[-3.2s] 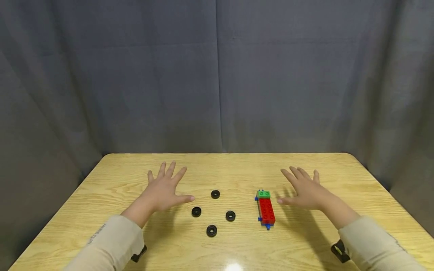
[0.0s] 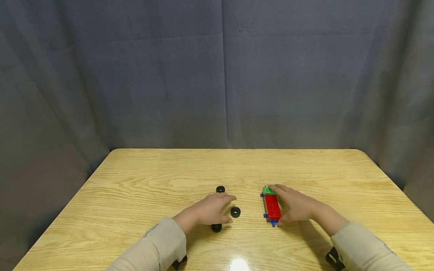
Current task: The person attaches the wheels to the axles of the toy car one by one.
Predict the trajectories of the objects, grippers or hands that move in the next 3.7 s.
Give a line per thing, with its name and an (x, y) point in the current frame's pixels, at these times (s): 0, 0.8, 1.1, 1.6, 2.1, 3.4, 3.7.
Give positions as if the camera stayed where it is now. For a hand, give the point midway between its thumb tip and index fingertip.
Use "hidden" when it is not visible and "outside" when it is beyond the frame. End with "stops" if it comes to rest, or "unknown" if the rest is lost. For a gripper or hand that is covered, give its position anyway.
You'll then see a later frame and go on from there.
black toy wheel: (235, 212) (235, 212) (235, 212) (235, 213) (234, 214) (235, 203) (238, 203)

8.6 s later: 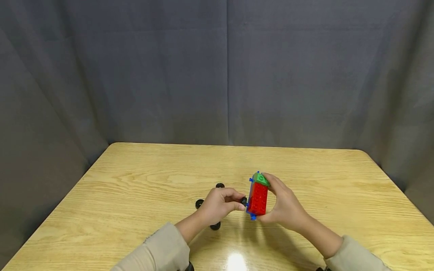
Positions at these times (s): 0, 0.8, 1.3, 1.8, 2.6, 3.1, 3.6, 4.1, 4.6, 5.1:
black toy wheel: (243, 201) (242, 203) (246, 206) (246, 206) (245, 204) (243, 206) (246, 206) (247, 206) (250, 208) (250, 208)
left hand: (245, 200) (243, 202) (247, 205) (247, 204) (246, 202) (242, 203) (234, 204) (225, 209) (221, 213) (221, 215)

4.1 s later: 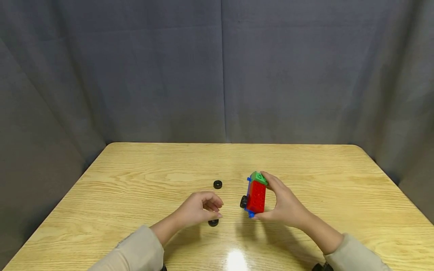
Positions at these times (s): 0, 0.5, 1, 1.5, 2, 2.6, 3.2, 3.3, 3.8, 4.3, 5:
red, green and blue toy car: (256, 194) (259, 196) (259, 196) (260, 199) (260, 199) (261, 199) (261, 203) (260, 203) (259, 203) stops
black toy wheel: (244, 202) (248, 204) (248, 204) (249, 206) (249, 207) (248, 207) (248, 211) (248, 211) stops
black toy wheel: (213, 221) (213, 221) (213, 221) (213, 221) (213, 221) (214, 220) (214, 221) (215, 219) (221, 209) (225, 204) (229, 196)
left hand: (223, 206) (220, 209) (219, 212) (217, 214) (217, 215) (216, 218) (218, 218) (219, 216) (225, 206) (228, 202) (232, 193)

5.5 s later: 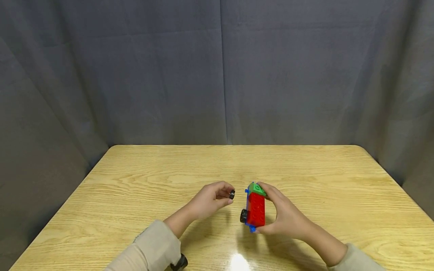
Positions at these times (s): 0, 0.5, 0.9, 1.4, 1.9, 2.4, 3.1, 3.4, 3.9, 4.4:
red, green and blue toy car: (256, 206) (253, 208) (253, 210) (252, 210) (250, 211) stops
black toy wheel: (243, 216) (242, 218) (241, 220) (240, 220) (239, 221) (239, 221) (239, 223) stops

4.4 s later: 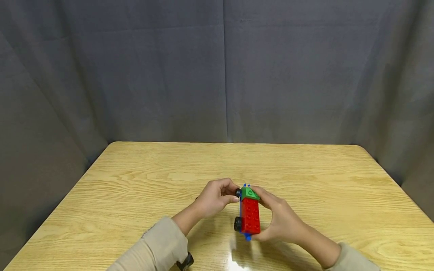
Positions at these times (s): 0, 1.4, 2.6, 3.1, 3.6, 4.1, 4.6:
red, green and blue toy car: (250, 212) (246, 209) (245, 203) (245, 206) (245, 206) (242, 195) (240, 193)
black toy wheel: (238, 224) (234, 222) (236, 217) (237, 220) (239, 221) (240, 212) (240, 209)
black toy wheel: (238, 193) (234, 192) (230, 191) (230, 194) (231, 196) (227, 190) (227, 189)
left hand: (240, 193) (236, 189) (234, 178) (237, 178) (238, 182) (231, 175) (229, 174)

